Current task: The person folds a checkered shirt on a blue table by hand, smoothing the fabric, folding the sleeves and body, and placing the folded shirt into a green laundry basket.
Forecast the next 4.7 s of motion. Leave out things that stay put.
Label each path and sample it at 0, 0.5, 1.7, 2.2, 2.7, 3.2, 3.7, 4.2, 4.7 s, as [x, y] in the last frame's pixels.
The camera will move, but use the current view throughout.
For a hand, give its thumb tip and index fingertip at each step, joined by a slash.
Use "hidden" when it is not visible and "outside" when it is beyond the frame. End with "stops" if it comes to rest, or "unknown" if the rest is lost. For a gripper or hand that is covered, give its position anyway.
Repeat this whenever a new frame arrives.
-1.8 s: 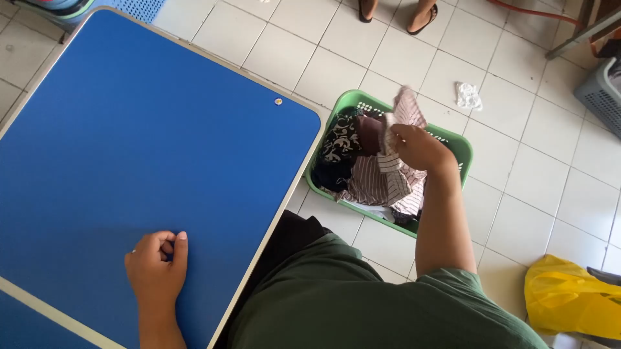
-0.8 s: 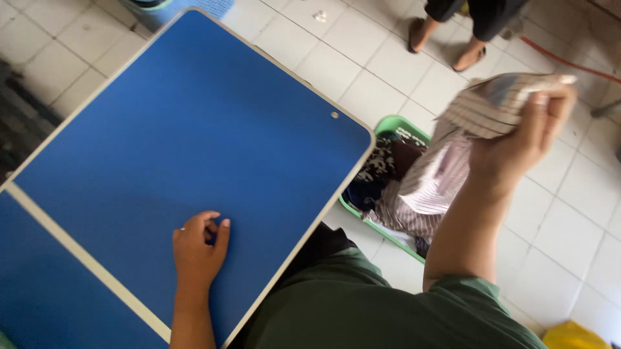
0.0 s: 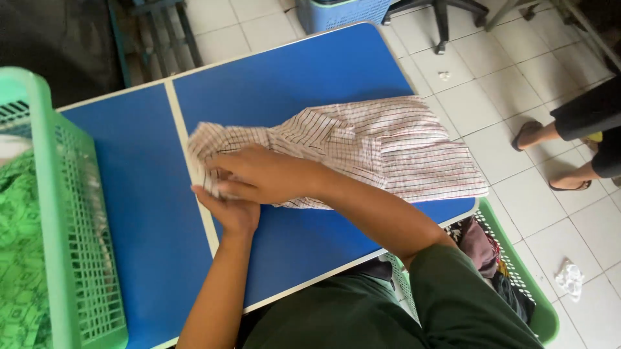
white checkered short-sleeved shirt: [344, 150] [325, 156] [335, 161] [329, 173] [322, 178] [307, 174] [309, 172] [305, 175] [303, 174]
left hand: [203, 182]/[224, 151] [223, 163]/[185, 157] [284, 208]/[286, 162] [254, 204]/[255, 179] [246, 221]/[230, 208] [244, 207]/[240, 171] [237, 208]/[236, 174] [228, 208]/[230, 175] [215, 189]/[206, 159]
right hand: [222, 185]/[202, 168] [356, 113]/[354, 106] [307, 201]/[305, 200] [354, 133]/[348, 105] [358, 119]/[352, 113] [306, 149]/[298, 121] [360, 139]/[358, 104] [397, 114]/[400, 89] [414, 102]/[417, 104]

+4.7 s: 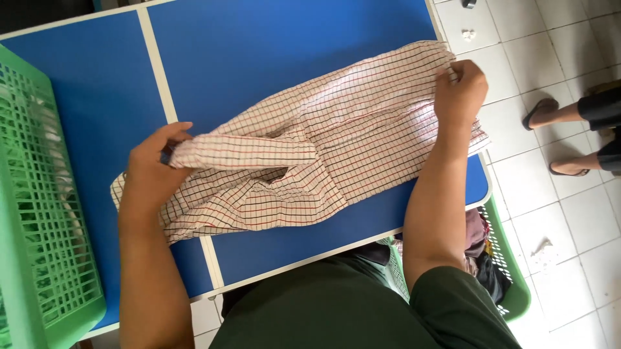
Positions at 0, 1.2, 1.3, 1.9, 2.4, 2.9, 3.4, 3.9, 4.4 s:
white checkered short-sleeved shirt: [306, 150] [317, 109] [319, 111] [308, 107] [309, 109] [303, 114] [304, 111] [306, 135] [303, 121]
left hand: [203, 162]/[192, 126] [209, 110]/[210, 77] [210, 75]/[208, 68] [177, 74]/[158, 89] [217, 80]/[192, 63] [238, 108]/[208, 80] [283, 192]/[286, 172] [293, 304]/[302, 280] [207, 146]/[178, 122]
right hand: [445, 73]/[448, 78] [359, 55]/[374, 25] [361, 55]/[375, 28] [363, 53]/[379, 25] [329, 84]/[340, 55] [385, 58]/[406, 29] [405, 51]/[429, 26] [362, 111]/[366, 71] [360, 120]/[376, 81]

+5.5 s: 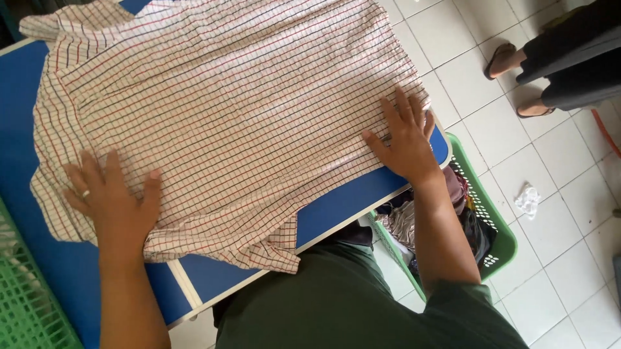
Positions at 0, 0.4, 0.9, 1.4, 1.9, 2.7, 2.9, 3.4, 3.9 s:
white checkered short-sleeved shirt: [228, 126] [239, 123] [245, 120] [244, 135] [243, 128] [243, 131] [239, 129] [236, 128] [230, 123]
left hand: [156, 174]/[114, 152] [280, 277]/[285, 248] [248, 264]/[258, 258] [198, 232]/[188, 218] [173, 240]/[138, 214] [133, 174]/[111, 152] [134, 175]/[106, 152] [148, 179]/[92, 155] [141, 175]/[86, 151]
right hand: [364, 134]/[380, 98] [356, 163]/[366, 156] [359, 166]/[362, 162] [329, 161]/[331, 148] [317, 142]/[315, 104] [166, 201]/[149, 170] [171, 130]/[161, 94] [174, 151]/[158, 103] [281, 33]/outside

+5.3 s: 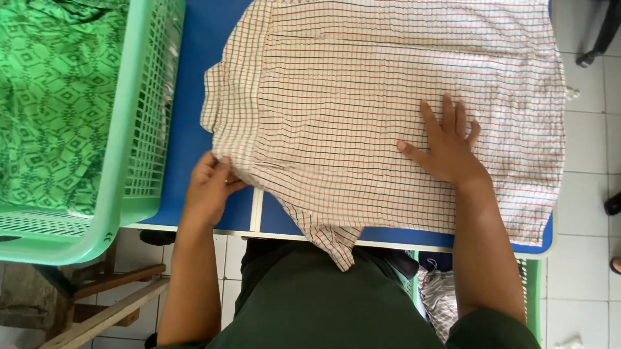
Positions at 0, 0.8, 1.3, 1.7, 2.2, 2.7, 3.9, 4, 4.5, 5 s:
white checkered short-sleeved shirt: [383, 109] [369, 120] [377, 117] [378, 117] [373, 122] [371, 119] [380, 95] [382, 93] stops
left hand: [226, 158]/[236, 152] [289, 158]/[285, 128] [295, 158]/[285, 124] [294, 160]/[283, 124] [268, 246]/[282, 211] [255, 213]/[267, 208] [247, 114]/[245, 117] [254, 118]/[249, 119] [248, 114]/[243, 112] [241, 131]/[233, 96]
right hand: [399, 144]/[423, 105] [349, 195]/[351, 157] [476, 178]/[490, 145] [510, 178]/[541, 151] [499, 252]/[509, 221] [521, 234]/[516, 229] [535, 131]/[550, 130] [525, 131]/[544, 140] [545, 130]/[554, 131] [537, 134]/[553, 133]

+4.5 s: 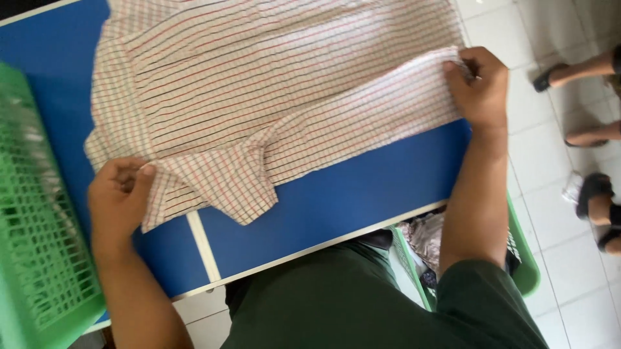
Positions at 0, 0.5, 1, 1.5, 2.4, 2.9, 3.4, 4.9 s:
white checkered short-sleeved shirt: [279, 89] [283, 83] [285, 88] [284, 92] [276, 94] [268, 96] [271, 91] [263, 88]
left hand: [150, 167]/[145, 166] [149, 190]/[122, 157] [147, 185]/[128, 156] [147, 210]/[127, 186] [187, 205]/[177, 180] [194, 206]/[171, 174] [196, 200]/[186, 188] [202, 208]/[178, 178]
right hand: [450, 62]/[458, 60] [448, 66]/[461, 59] [451, 63]/[460, 60] [450, 61]/[459, 57] [386, 91]/[399, 65] [410, 72]/[428, 40] [313, 155]/[300, 125] [410, 116]/[424, 82]

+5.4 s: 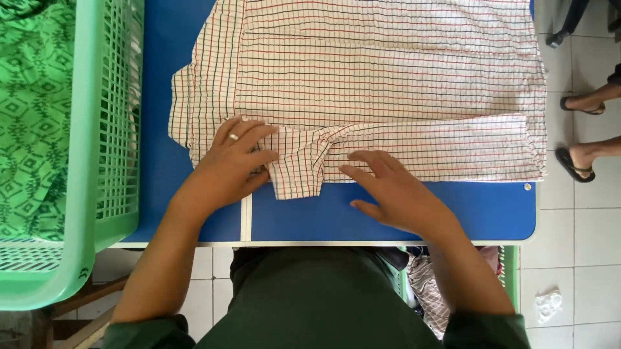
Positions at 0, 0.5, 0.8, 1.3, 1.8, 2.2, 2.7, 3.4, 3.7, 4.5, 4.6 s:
left hand: [267, 174]/[276, 159] [269, 100]/[270, 91] [274, 98]/[270, 83] [273, 92]/[273, 77] [273, 104]/[272, 64] [264, 95]/[275, 91] [254, 126]/[256, 121] [255, 148]/[256, 124] [257, 113]/[252, 110] [265, 120]/[253, 112] [262, 118]/[252, 111]
right hand: [358, 202]/[343, 170] [324, 160]/[318, 104] [328, 107]/[320, 104] [318, 109]/[305, 97] [330, 109]/[327, 58] [325, 103]/[326, 82] [335, 147]/[324, 140] [324, 127]/[332, 130] [319, 125]/[320, 117] [473, 122]/[488, 112] [493, 121]/[502, 110]

